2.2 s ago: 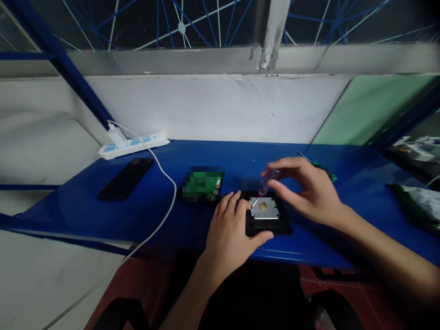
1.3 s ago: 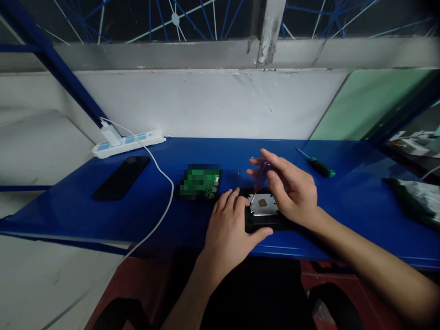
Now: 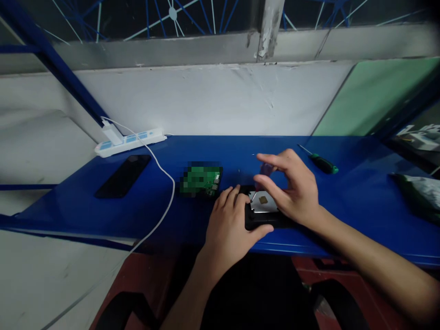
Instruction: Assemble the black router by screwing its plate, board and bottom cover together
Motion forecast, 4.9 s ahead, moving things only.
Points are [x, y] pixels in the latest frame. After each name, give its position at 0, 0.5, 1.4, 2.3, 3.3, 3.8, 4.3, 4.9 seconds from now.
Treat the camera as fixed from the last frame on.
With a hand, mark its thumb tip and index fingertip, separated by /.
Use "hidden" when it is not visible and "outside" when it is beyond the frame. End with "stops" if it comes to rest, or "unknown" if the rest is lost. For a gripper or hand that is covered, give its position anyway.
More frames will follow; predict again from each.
small screwdriver with clear purple and red handle: [263, 178] [259, 179] [259, 181] [258, 180] [258, 182] [259, 181] [263, 174] [299, 158]
right hand: [258, 179]/[259, 156] [268, 177]/[260, 149] [264, 180]/[256, 156] [265, 179]/[259, 150] [264, 181]/[257, 156] [258, 178]/[251, 156] [260, 179]/[257, 152] [288, 158]/[289, 152]

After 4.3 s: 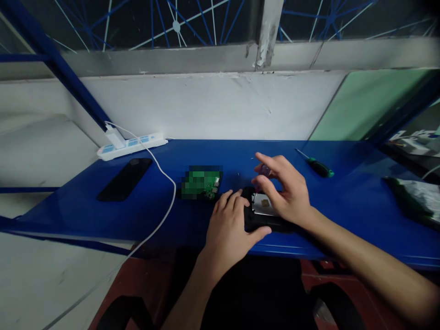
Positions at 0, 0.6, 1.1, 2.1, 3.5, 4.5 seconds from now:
small screwdriver with clear purple and red handle: [262, 177] [297, 162] [304, 172] stops
green circuit board: [202, 183] [202, 183] [202, 183] [205, 182] [248, 202] [246, 204]
black router shell: [202, 189] [202, 189] [202, 189] [206, 188] [249, 206] [245, 209]
black bottom cover with metal plate: [266, 209] [264, 204] [267, 204] [289, 198] stops
left hand: [266, 229]/[251, 208] [265, 223]/[250, 207] [261, 223]/[248, 206] [201, 209]/[208, 167] [252, 236]/[242, 179] [242, 234]/[233, 181]
right hand: [259, 182]/[256, 157] [286, 161]/[287, 156] [284, 162]/[283, 153] [270, 178]/[265, 173] [277, 172]/[272, 168] [270, 232]/[262, 202]

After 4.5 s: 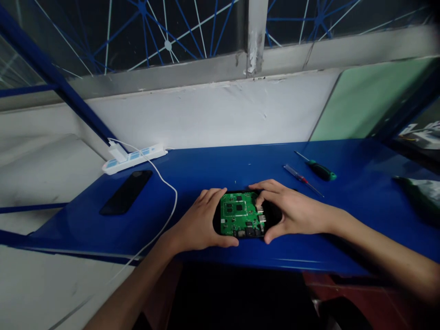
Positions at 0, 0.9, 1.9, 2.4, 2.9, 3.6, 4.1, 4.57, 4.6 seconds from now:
green circuit board: [241, 214] [240, 213] [243, 202] [246, 191] [249, 189] [252, 185] [251, 185] [258, 185] [258, 185]
left hand: [239, 247]/[230, 190] [238, 250]/[231, 191] [233, 231]/[223, 171] [238, 217]/[230, 165] [240, 213]/[235, 165] [241, 205]/[238, 159] [243, 206]/[241, 162] [257, 206]/[268, 160] [257, 205]/[267, 160]
right hand: [267, 244]/[259, 211] [266, 238]/[253, 204] [267, 214]/[259, 175] [263, 225]/[260, 164] [261, 215]/[262, 160] [263, 210]/[267, 156] [262, 209]/[264, 158] [262, 213]/[267, 158] [263, 214]/[268, 157]

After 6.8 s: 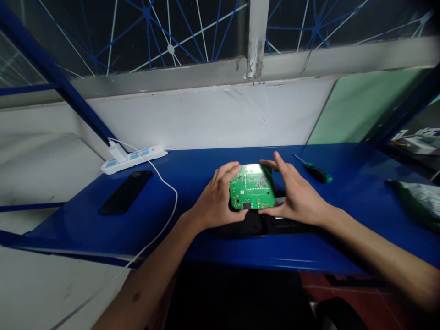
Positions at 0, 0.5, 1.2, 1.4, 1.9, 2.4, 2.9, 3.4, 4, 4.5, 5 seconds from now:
green circuit board: [252, 187] [251, 188] [259, 189] [258, 186] [253, 181] [250, 185] [248, 189] [248, 190] [248, 191] [244, 198] [242, 208]
left hand: [244, 207]/[244, 167] [246, 209]/[245, 167] [261, 214]/[266, 162] [264, 216]/[261, 158] [259, 212]/[235, 154] [243, 205]/[242, 167] [243, 210]/[240, 171] [244, 210]/[240, 173] [242, 212]/[238, 174] [239, 220]/[235, 180] [234, 247]/[222, 184]
right hand: [261, 211]/[276, 152] [260, 212]/[274, 153] [262, 223]/[282, 153] [264, 230]/[283, 150] [260, 213]/[277, 150] [261, 207]/[270, 155] [261, 213]/[269, 157] [261, 214]/[269, 157] [273, 204]/[264, 159] [269, 210]/[260, 163] [267, 219]/[255, 168]

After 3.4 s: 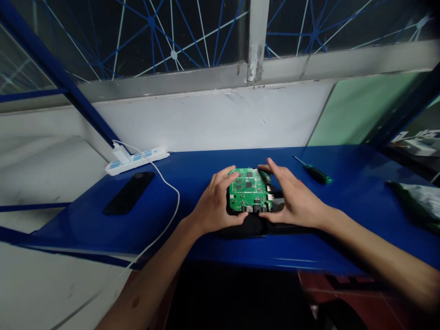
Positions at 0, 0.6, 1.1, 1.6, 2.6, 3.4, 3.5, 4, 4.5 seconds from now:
green circuit board: [249, 191] [248, 192] [246, 199] [243, 209] [243, 214] stops
left hand: [244, 211]/[241, 174] [243, 213]/[239, 176] [239, 220]/[236, 181] [234, 248]/[223, 185] [234, 247]/[229, 190] [236, 249]/[228, 194] [236, 249]/[229, 195] [234, 247]/[229, 207] [234, 247]/[231, 204]
right hand: [262, 215]/[269, 159] [273, 205]/[264, 161] [269, 211]/[260, 165] [268, 220]/[256, 169] [267, 224]/[252, 176] [264, 227]/[248, 182] [264, 227]/[248, 183] [263, 226]/[247, 187] [262, 224]/[247, 189]

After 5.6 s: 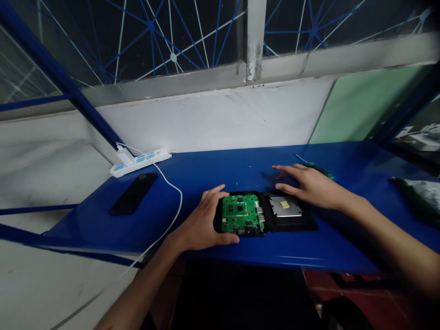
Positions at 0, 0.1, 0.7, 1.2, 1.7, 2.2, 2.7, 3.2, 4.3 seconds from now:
black router shell: [241, 219] [246, 232] stops
black bottom cover with metal plate: [287, 211] [287, 211] [287, 211] [286, 207] [253, 190] [253, 190] [253, 189] [255, 189] [259, 192]
left hand: [240, 244]/[231, 196] [248, 242]/[238, 193] [289, 243]/[274, 190] [280, 238]/[272, 177] [247, 217]/[244, 166] [247, 213]/[242, 173] [245, 212]/[243, 175] [255, 210]/[265, 172] [269, 230]/[253, 160]
right hand: [278, 187]/[270, 167] [278, 185]/[271, 167] [280, 178]/[273, 165] [292, 173]/[274, 166] [269, 222]/[262, 167] [266, 217]/[264, 163] [265, 217]/[265, 163] [265, 217]/[268, 164] [266, 227]/[272, 156]

